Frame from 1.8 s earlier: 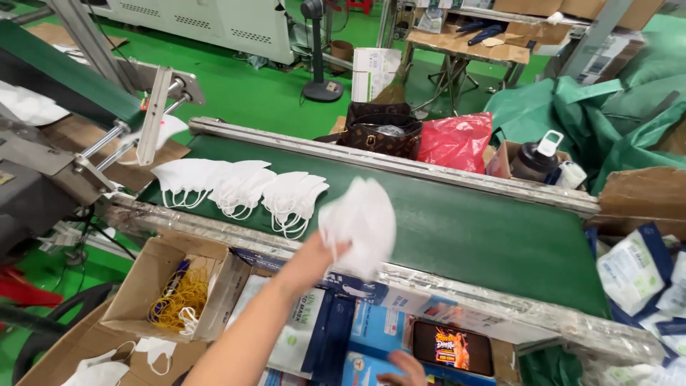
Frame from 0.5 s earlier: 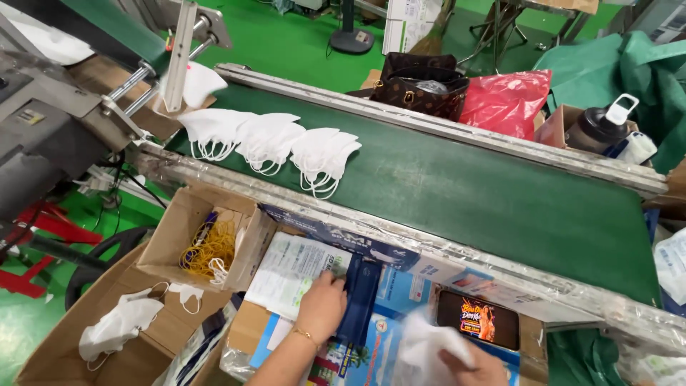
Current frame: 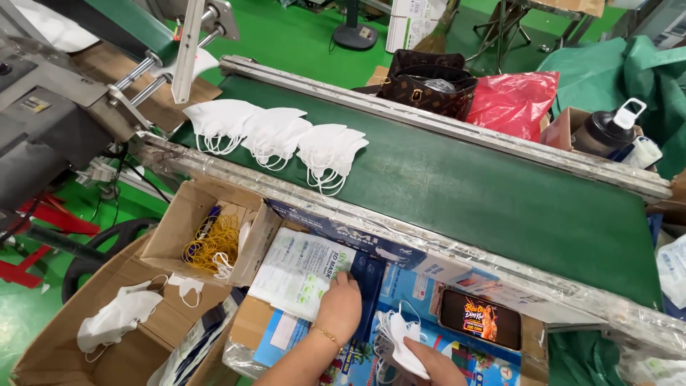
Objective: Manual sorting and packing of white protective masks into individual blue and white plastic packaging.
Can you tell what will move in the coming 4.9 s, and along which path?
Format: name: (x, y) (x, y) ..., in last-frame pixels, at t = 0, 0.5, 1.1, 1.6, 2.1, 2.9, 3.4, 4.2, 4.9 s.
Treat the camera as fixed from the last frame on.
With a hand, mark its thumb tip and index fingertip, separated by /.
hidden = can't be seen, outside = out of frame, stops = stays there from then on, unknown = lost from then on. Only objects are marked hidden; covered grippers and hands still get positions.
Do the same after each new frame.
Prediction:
stack of white masks: (403, 341) (384, 337) (408, 327) hidden hidden hidden hidden hidden hidden
stack of white masks: (330, 149) (330, 149) (330, 149) (330, 149) (330, 149) (445, 235) (402, 339) (442, 378) (402, 353)
blue and white mask pouch: (316, 279) (365, 285) (389, 356) (410, 368) (432, 368) outside stops
left hand: (353, 299)/(349, 286) (382, 325)/(374, 320) (390, 319)/(385, 294) (398, 345)/(386, 338) (409, 348)/(392, 344) (409, 248)/(412, 236) (378, 354)/(394, 300) (365, 297)/(373, 278) (360, 286)/(350, 286)
right hand: (413, 374)/(406, 337) (394, 341)/(396, 328) (403, 357)/(400, 334) (419, 363)/(417, 322) (419, 358)/(425, 356) (470, 333)/(482, 298) (399, 354)/(424, 310) (446, 378)/(438, 357) (407, 371)/(405, 356)

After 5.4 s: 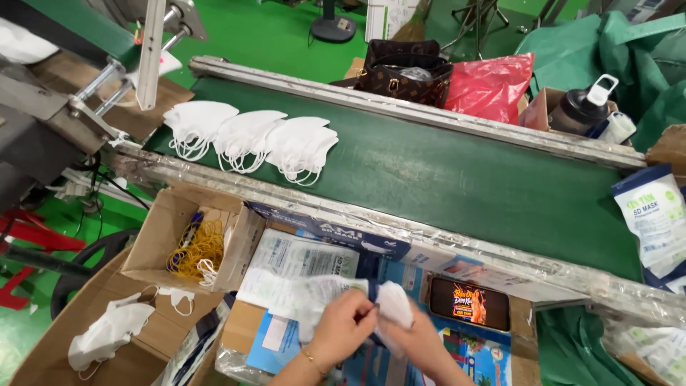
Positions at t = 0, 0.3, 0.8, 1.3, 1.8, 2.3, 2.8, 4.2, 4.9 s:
stack of white masks: (301, 144) (301, 144) (301, 144) (301, 144) (301, 144) (375, 183) (393, 318) (383, 329) (393, 319)
blue and white mask pouch: (330, 300) (355, 339) (366, 356) (378, 351) (486, 253) (637, 205) stops
blue and white mask pouch: (295, 263) (295, 263) (295, 263) (295, 263) (295, 263) (295, 263) (295, 263) (352, 265) (374, 338)
left hand: (376, 314)/(367, 315) (375, 309)/(367, 273) (379, 337)/(373, 324) (384, 333)/(370, 330) (348, 209)/(341, 184) (360, 195)/(365, 194) (386, 348)/(390, 283) (368, 302)/(361, 299) (377, 312)/(372, 276)
right hand: (382, 323)/(383, 303) (385, 334)/(384, 317) (391, 348)/(387, 338) (387, 337)/(388, 335) (483, 298)/(466, 293) (444, 318)/(442, 296) (390, 342)/(418, 290) (389, 337)/(388, 314) (389, 344)/(389, 316)

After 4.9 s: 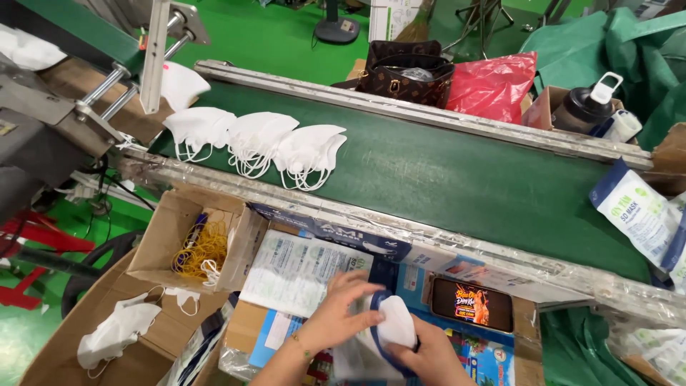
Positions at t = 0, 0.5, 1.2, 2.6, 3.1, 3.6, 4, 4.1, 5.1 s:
stack of white masks: (310, 149) (310, 149) (310, 149) (413, 340) (432, 332) (395, 332) (414, 320) (407, 323) hidden
blue and white mask pouch: (364, 348) (371, 362) (436, 290) (650, 237) stops
blue and white mask pouch: (300, 273) (300, 273) (300, 273) (300, 273) (312, 286) (360, 291) (362, 317) (375, 356) (405, 371)
left hand: (378, 316)/(373, 280) (384, 334)/(378, 330) (361, 258)/(359, 247) (389, 343)/(406, 304) (365, 304)/(365, 294) (379, 321)/(373, 318) (395, 328)/(384, 323) (395, 320)/(384, 305) (397, 333)/(385, 322)
right hand: (392, 348)/(391, 319) (406, 345)/(401, 323) (476, 304)/(466, 300) (400, 345)/(405, 319) (451, 351)/(441, 327) (399, 326)/(400, 313) (399, 337)/(401, 319) (401, 342)/(401, 322) (405, 352)/(405, 335)

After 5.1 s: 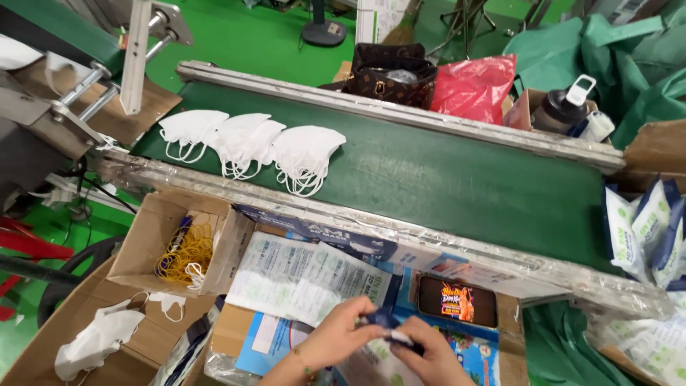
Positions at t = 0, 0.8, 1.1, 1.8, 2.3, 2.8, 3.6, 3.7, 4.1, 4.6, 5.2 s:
stack of white masks: (308, 149) (308, 149) (308, 149) (308, 149) (308, 149) (295, 145) (407, 321) (404, 332) (419, 340) (465, 321) (393, 332)
blue and white mask pouch: (381, 359) (371, 351) (371, 349) (374, 351) (385, 360) (624, 263) hidden hidden hidden hidden hidden
blue and white mask pouch: (343, 281) (343, 281) (343, 281) (343, 281) (343, 281) (343, 281) (343, 281) (343, 281) (343, 281) (342, 289) (356, 285)
left hand: (384, 333)/(372, 322) (380, 325)/(369, 320) (381, 328)/(372, 323) (383, 330)/(371, 323) (390, 341)/(381, 336) (340, 198)/(326, 159) (383, 352)/(385, 285) (383, 363)/(395, 297) (398, 346)/(411, 309) (383, 325)/(379, 314) (382, 329)/(375, 321)
right hand: (393, 352)/(393, 336) (398, 364)/(396, 336) (397, 368)/(400, 346) (401, 375)/(404, 356) (401, 348)/(398, 336) (577, 312)/(564, 297) (420, 349)/(427, 317) (406, 360)/(421, 317) (398, 349)/(405, 324) (488, 326)/(476, 331) (393, 337)/(398, 323)

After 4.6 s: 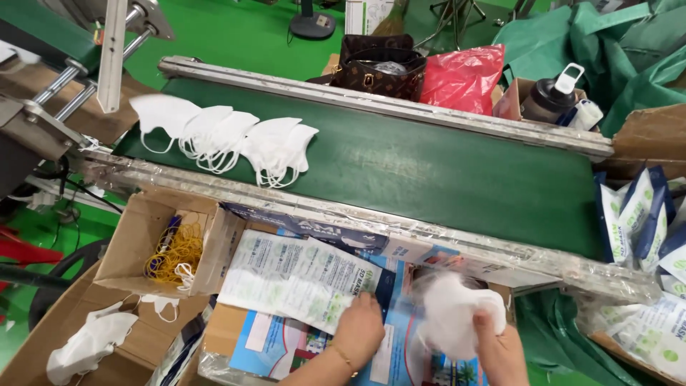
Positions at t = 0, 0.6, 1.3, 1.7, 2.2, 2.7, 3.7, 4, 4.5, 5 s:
stack of white masks: (459, 313) (385, 326) (391, 316) hidden hidden hidden hidden hidden hidden hidden
stack of white masks: (279, 145) (279, 145) (279, 145) (279, 145) (279, 145) (297, 137) (412, 345) (455, 339) (375, 331) (392, 313)
blue and white mask pouch: (334, 285) (348, 282) (368, 343) (359, 363) (388, 325) (472, 308) (683, 265) (683, 265) hidden hidden
blue and white mask pouch: hidden hidden (326, 276) (326, 276) (326, 276) (326, 276) (326, 276) (332, 285) (338, 291) (334, 300)
left hand: (377, 319)/(374, 307) (376, 323)/(369, 316) (374, 319)/(369, 298) (378, 332)/(373, 324) (367, 293)/(363, 280) (300, 161)/(298, 146) (386, 336)/(393, 300) (363, 313)/(364, 296) (376, 324)/(364, 314) (377, 313)/(368, 315)
right hand: (482, 315)/(470, 320) (388, 330)/(392, 316) (395, 349)/(387, 329) (394, 342)/(389, 319) (433, 328)/(433, 319) (480, 312)/(473, 296) (409, 345)/(417, 307) (458, 331)/(459, 316) (384, 319)/(385, 308) (392, 312)/(392, 300)

